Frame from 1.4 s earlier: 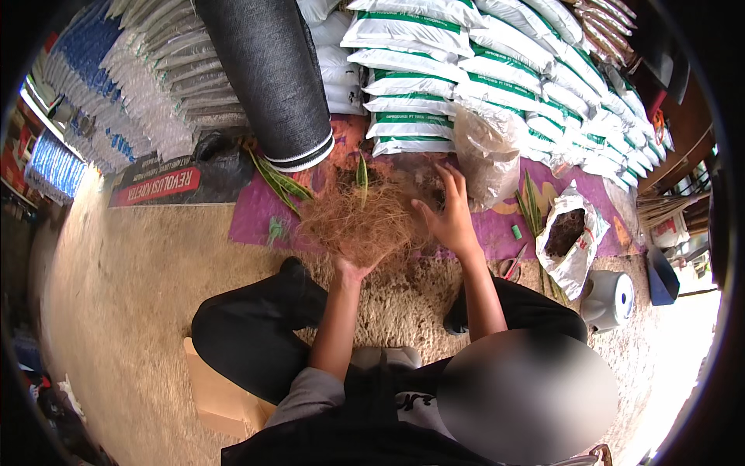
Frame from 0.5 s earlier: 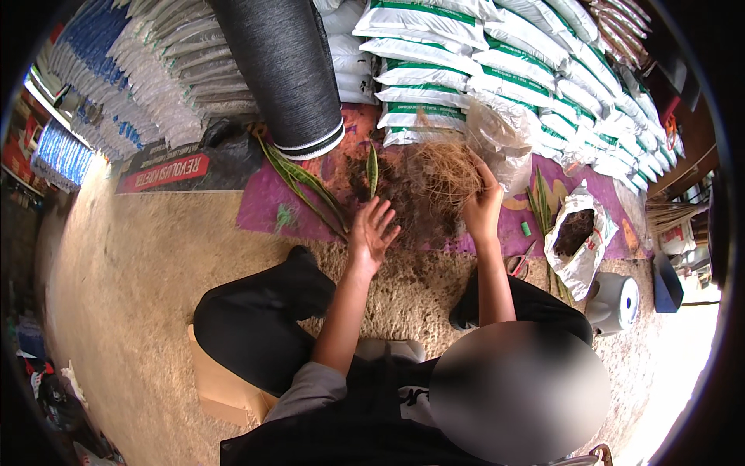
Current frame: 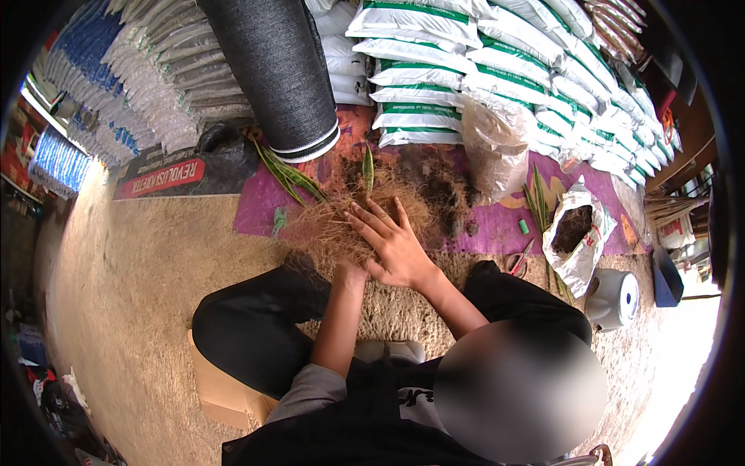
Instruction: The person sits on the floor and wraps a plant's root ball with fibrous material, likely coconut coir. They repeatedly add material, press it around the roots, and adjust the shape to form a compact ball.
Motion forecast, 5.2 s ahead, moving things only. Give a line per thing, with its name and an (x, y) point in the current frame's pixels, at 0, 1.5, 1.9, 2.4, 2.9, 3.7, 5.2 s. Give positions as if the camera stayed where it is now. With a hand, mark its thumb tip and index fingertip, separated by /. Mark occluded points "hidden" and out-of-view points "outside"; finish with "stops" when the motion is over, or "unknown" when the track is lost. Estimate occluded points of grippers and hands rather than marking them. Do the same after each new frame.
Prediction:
snake plant with root ball: (368, 181) (368, 181) (368, 181) (367, 222) (366, 225) (407, 179) (369, 204)
clump of brown coconut coir: (341, 231) (292, 231) (295, 223) (297, 222) (300, 222) (313, 217) (334, 231)
left hand: (329, 223)/(352, 197) (281, 219)/(300, 190) (260, 222)/(290, 193) unknown
right hand: (363, 260)/(352, 213) (304, 224)/(309, 179) (351, 157)/(353, 139) (357, 235)/(373, 208) (358, 235)/(371, 211) (401, 202)/(411, 158) (352, 250)/(366, 190)

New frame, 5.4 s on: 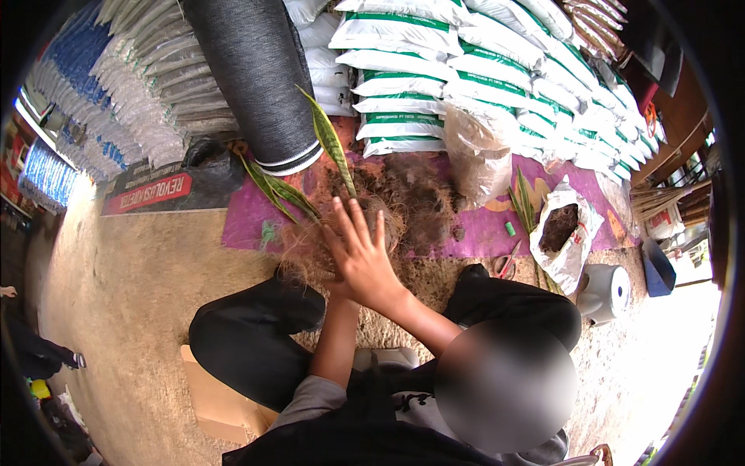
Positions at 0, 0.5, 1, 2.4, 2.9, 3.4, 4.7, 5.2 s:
snake plant with root ball: (359, 210) (354, 210) (360, 213) (375, 210) (346, 207) (356, 209) (360, 208) (395, 192)
clump of brown coconut coir: (320, 242) (357, 214) (367, 213) (378, 214) (346, 217) (362, 215) (362, 214) (396, 199)
left hand: (324, 222)/(348, 199) (317, 228)/(349, 202) (354, 222)/(364, 212) (391, 233)/(363, 204) (367, 223)/(340, 202) (354, 225)/(349, 213) (334, 216)/(341, 205) (373, 215)/(350, 187)
right hand: (333, 275)/(332, 231) (366, 222)/(379, 224) (392, 205)/(413, 168) (387, 197)/(396, 183) (349, 231)/(350, 198) (381, 198)/(388, 183) (359, 232)/(371, 192) (384, 214)/(405, 181)

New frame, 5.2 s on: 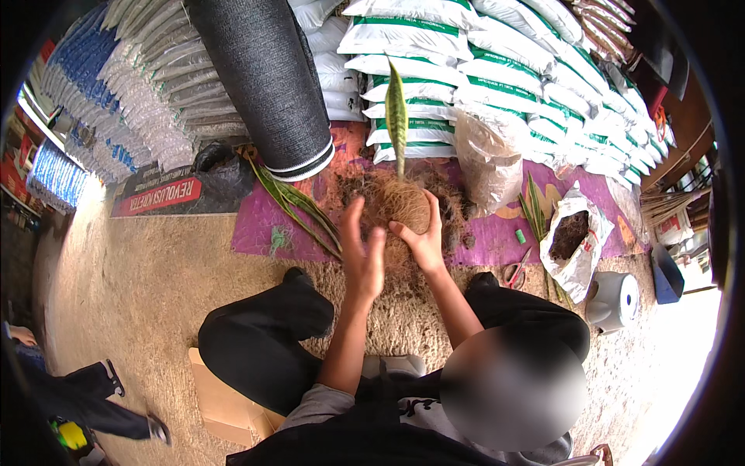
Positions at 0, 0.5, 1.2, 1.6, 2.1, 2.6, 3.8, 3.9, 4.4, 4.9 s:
snake plant with root ball: (404, 204) (372, 224) (358, 230) (365, 233) (389, 217) (365, 242) (338, 241) (342, 235) (361, 237) (370, 232)
clump of brown coconut coir: (405, 210) (375, 229) (360, 240) (368, 240) (390, 222) (366, 247) (342, 240) (346, 235) (364, 238) (374, 233)
left hand: (381, 228)/(359, 198) (343, 228)/(361, 214) (332, 227)/(352, 214) (341, 231)/(358, 220) (351, 220)/(338, 206) (354, 228)/(366, 215) (307, 232)/(332, 216) (310, 234)/(334, 218) (341, 227)/(359, 211) (341, 226)/(357, 217)
right hand: (393, 225)/(415, 191) (363, 250)/(386, 202) (350, 254)/(354, 209) (358, 247)/(367, 212) (376, 236)/(389, 204) (359, 251)/(375, 221) (367, 264)/(378, 250) (344, 306)/(332, 284) (367, 251)/(374, 212) (368, 251)/(371, 209)

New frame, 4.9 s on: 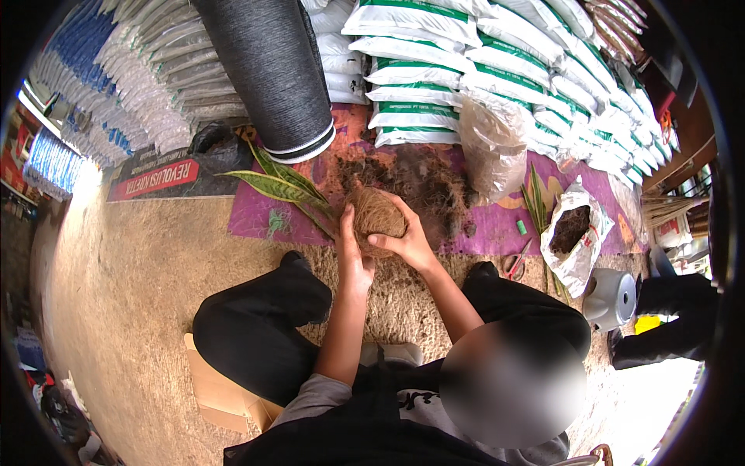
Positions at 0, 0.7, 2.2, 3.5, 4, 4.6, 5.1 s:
snake plant with root ball: (372, 217) (409, 194) (371, 214) (380, 208) (411, 191) (411, 210) (417, 204)
clump of brown coconut coir: (377, 218) (413, 199) (373, 219) (383, 213) (414, 197) (414, 215) (419, 210)
tuft of brown coconut coir: hidden hidden hidden hidden hidden (510, 109) (532, 89)
left hand: (343, 209)/(360, 200) (377, 216)/(397, 202) (324, 218)/(347, 201) (362, 200)/(372, 193) (396, 176)/(407, 178) (397, 196)/(407, 197) (401, 185)/(412, 186)
right hand: (371, 237)/(374, 193) (418, 205)/(423, 184) (372, 239)/(386, 189) (374, 223)/(396, 188) (490, 87)/(491, 83) (506, 112)/(515, 105) (540, 80)/(550, 82)

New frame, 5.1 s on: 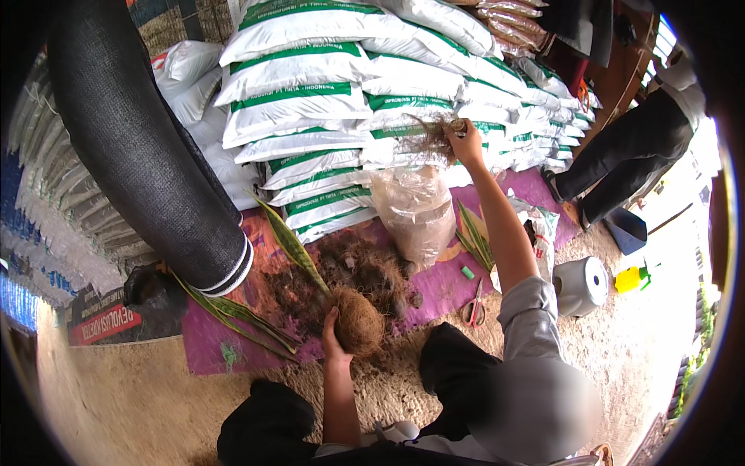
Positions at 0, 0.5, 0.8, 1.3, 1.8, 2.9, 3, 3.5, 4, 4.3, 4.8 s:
snake plant with root ball: (354, 319) (346, 309) (344, 319) (322, 371) (313, 360) (303, 345) (303, 328) (318, 331) (319, 328) (324, 324) (380, 307)
tuft of brown coconut coir: (439, 140) (453, 120) (414, 214) (353, 414) (328, 362) (306, 349) (309, 345) (321, 336) (321, 332) (326, 328) (383, 311)
left hand: (331, 309)/(342, 300) (314, 300)/(334, 285) (304, 306)/(327, 285) (281, 376)/(307, 345) (276, 347)/(301, 325) (288, 346)/(301, 321) (287, 338)/(305, 318) (302, 329)/(320, 308) (297, 335)/(309, 314) (297, 329)/(310, 310) (252, 349)/(240, 314)
right hand: (444, 127)/(456, 123) (467, 91)/(468, 83) (429, 187)/(408, 142) (342, 394)/(373, 302) (360, 383)/(337, 357) (323, 379)/(321, 322) (333, 365)/(332, 302) (344, 363)/(329, 340) (329, 365)/(336, 317) (331, 372)/(338, 312) (367, 339)/(398, 284)

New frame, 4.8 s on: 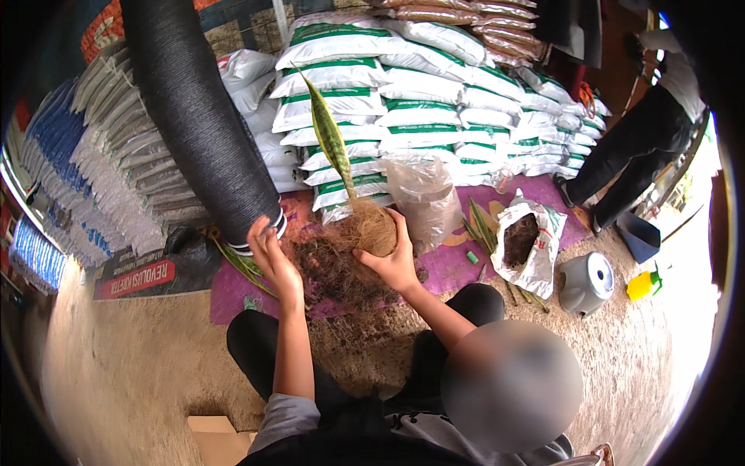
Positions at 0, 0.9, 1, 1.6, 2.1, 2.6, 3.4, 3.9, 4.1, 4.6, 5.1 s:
snake plant with root ball: (370, 226) (386, 236) (386, 235) (337, 251) (322, 261) (320, 260) (314, 256) (324, 263) (324, 264) (334, 265) (333, 259)
tuft of brown coconut coir: (372, 230) (388, 240) (387, 239) (340, 255) (332, 262) (333, 259) (324, 257) (327, 269) (327, 269) (336, 271) (334, 264)
left hand: (274, 230)/(271, 215) (384, 255)/(362, 224) (377, 254)/(360, 225) (312, 253)/(332, 243) (289, 258)/(315, 246) (290, 258)/(310, 246) (281, 258)/(303, 240) (306, 260)/(333, 243) (306, 261)/(332, 246) (318, 258)/(337, 246) (302, 259)/(320, 250)
right hand: (358, 251)/(384, 211) (376, 256)/(403, 215) (373, 257)/(400, 215) (340, 275)/(354, 230) (349, 244)/(360, 225) (379, 222)/(390, 202) (366, 250)/(362, 239) (325, 301)/(318, 240) (327, 305)/(326, 234) (331, 299)/(325, 235) (324, 292)/(336, 233)

